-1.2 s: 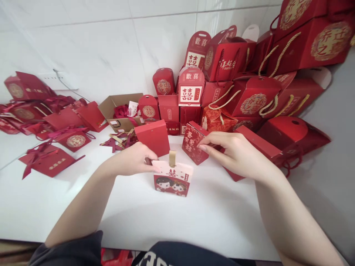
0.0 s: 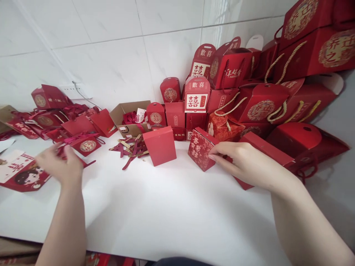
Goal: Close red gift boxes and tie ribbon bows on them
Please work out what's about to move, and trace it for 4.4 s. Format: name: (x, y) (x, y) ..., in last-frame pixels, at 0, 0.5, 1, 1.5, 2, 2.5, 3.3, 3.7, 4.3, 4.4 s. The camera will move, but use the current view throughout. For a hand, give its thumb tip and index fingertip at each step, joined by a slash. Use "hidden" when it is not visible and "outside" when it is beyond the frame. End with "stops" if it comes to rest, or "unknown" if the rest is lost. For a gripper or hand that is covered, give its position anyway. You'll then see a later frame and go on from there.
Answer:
plain red gift box with window: (160, 146) (178, 152) (183, 163) (181, 156) (181, 163) (181, 162) (185, 162) stops
red floral gift box: (202, 149) (204, 147) (201, 137) stops
dark red ribbon strap: hidden hidden hidden hidden hidden hidden (187, 131) (191, 153) (187, 153) (187, 153)
left hand: (84, 136)/(92, 135) (170, 158)/(174, 145) (168, 169)/(170, 166) (173, 157)/(174, 154) (149, 136)/(151, 137) (146, 145)/(144, 147) (181, 163)/(190, 161) (183, 168)/(193, 168) (185, 157)/(187, 162) (185, 158)/(188, 161)
right hand: (214, 157)/(211, 161) (210, 160)/(203, 151) (201, 173)/(200, 178) (195, 153)/(188, 146) (191, 159)/(191, 160) (192, 157)/(191, 158) (204, 149)/(201, 153) (196, 163)/(195, 162) (194, 162)/(188, 161) (194, 163)/(188, 161)

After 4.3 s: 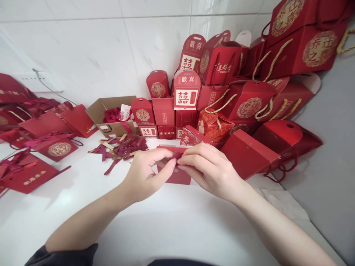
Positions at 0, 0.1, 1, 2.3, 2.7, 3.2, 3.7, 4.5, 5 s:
plain red gift box with window: (175, 170) (175, 170) (175, 170) (175, 170) (176, 168) (179, 169) (178, 170) (178, 172) (176, 179)
dark red ribbon strap: (177, 157) (177, 157) (185, 155) (187, 150) (189, 135) (193, 135) (186, 144) (180, 149) (177, 156)
left hand: (175, 162)/(178, 167) (175, 163)/(178, 165) (172, 162)/(182, 153) (174, 174)/(180, 171) (174, 167)/(175, 142) (178, 161)/(180, 156) (177, 158)/(163, 165) (178, 165)/(171, 165) (176, 167)/(175, 164)
right hand: (186, 167)/(178, 166) (185, 168)/(179, 166) (184, 163)/(184, 162) (185, 173)/(191, 172) (194, 153)/(193, 156) (194, 149)/(198, 156) (186, 153)/(192, 156) (180, 160)/(184, 155) (188, 156)/(184, 149)

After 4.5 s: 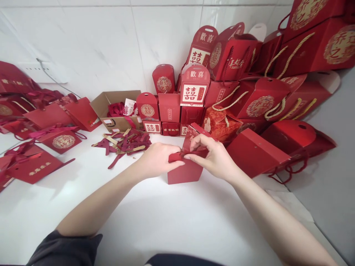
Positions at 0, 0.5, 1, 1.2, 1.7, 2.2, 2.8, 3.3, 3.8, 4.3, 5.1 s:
plain red gift box with window: (185, 168) (182, 175) (181, 177) (181, 178) (181, 178) (182, 173) (184, 169) (184, 169) (184, 169) (182, 170) (185, 169)
dark red ribbon strap: (186, 146) (184, 152) (179, 156) (179, 157) (178, 158) (186, 146) (186, 144) (187, 146) stops
left hand: (184, 161)/(176, 161) (182, 163)/(180, 160) (179, 167)/(177, 163) (179, 168)/(177, 162) (180, 164)/(180, 158) (182, 159)/(179, 164) (186, 152)/(185, 155) (186, 155)/(184, 157) (184, 156)/(185, 156) (184, 155)/(186, 158) (187, 156)/(182, 157)
right hand: (187, 156)/(191, 151) (195, 152)/(191, 146) (187, 158)/(186, 161) (187, 160)/(185, 164) (187, 162)/(185, 165) (189, 156)/(190, 159) (191, 151)/(192, 145) (188, 150)/(190, 154) (190, 155)/(188, 153) (188, 158)/(188, 152) (192, 153)/(188, 145)

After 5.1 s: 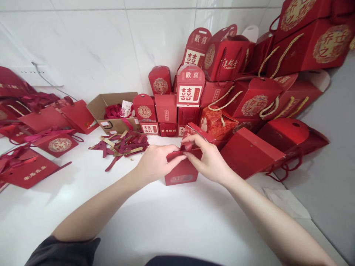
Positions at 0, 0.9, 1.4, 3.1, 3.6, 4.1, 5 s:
plain red gift box with window: (181, 169) (183, 169) (183, 169) outside outside outside outside
red floral gift box: (197, 136) (197, 136) (197, 136) (198, 148) (201, 146) (199, 147) (195, 147)
dark red ribbon strap: (185, 148) (183, 146) (183, 147) outside hidden hidden hidden
left hand: (183, 156)/(179, 158) (186, 157)/(181, 163) (182, 156)/(181, 161) (27, 190)/outside (61, 173)/outside (115, 148)/(113, 148) (115, 153)/(120, 150)
right hand: (188, 153)/(184, 145) (184, 151)/(189, 156) (185, 155)/(190, 159) (214, 160)/(212, 163) (262, 139)/(255, 139) (210, 148)/(206, 144) (214, 148)/(211, 147)

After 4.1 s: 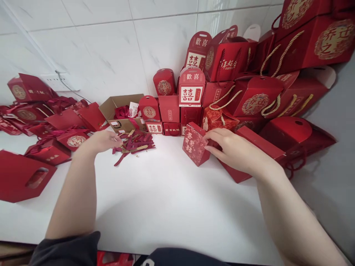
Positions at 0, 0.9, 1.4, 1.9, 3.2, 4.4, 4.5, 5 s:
dark red ribbon strap: hidden hidden (125, 138) (138, 137) (179, 130) (194, 141) (195, 142) (180, 136)
left hand: (122, 144)/(120, 145) (122, 149)/(127, 147) (127, 142)/(124, 143) (143, 136)/(143, 136) (182, 145)/(182, 154) (178, 149)/(179, 153) (179, 149)/(180, 153) (178, 142)/(181, 147)
right hand: (208, 145)/(204, 141) (212, 145)/(210, 144) (213, 145)/(211, 144) (208, 141)/(203, 139) (188, 158)/(182, 158) (187, 149)/(183, 147) (187, 149)/(184, 147) (190, 143)/(188, 140)

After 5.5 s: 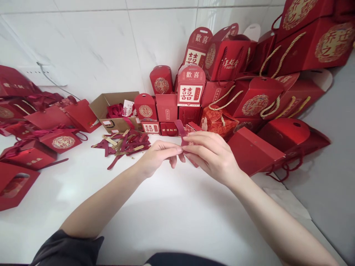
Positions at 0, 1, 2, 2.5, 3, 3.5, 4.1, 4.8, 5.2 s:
red floral gift box: (194, 143) (192, 142) (192, 165) (187, 168) (186, 169) (185, 170) (184, 172) stops
dark red ribbon strap: (182, 132) (229, 105) (202, 121) (190, 136) (186, 139) (196, 159) (187, 158) stops
left hand: (184, 148)/(186, 159) (181, 141)/(189, 141) (182, 161)/(181, 150) (182, 157)/(181, 155) (184, 158)/(185, 155) (185, 158)/(186, 158) (185, 160)/(188, 159) (186, 163)/(187, 163) (186, 161)/(186, 162)
right hand: (190, 154)/(183, 151) (231, 130)/(227, 122) (212, 144)/(205, 140) (195, 151)/(190, 150) (195, 154)/(189, 154) (201, 168)/(198, 168) (197, 164)/(199, 166) (193, 161)/(194, 165) (197, 160)/(194, 161)

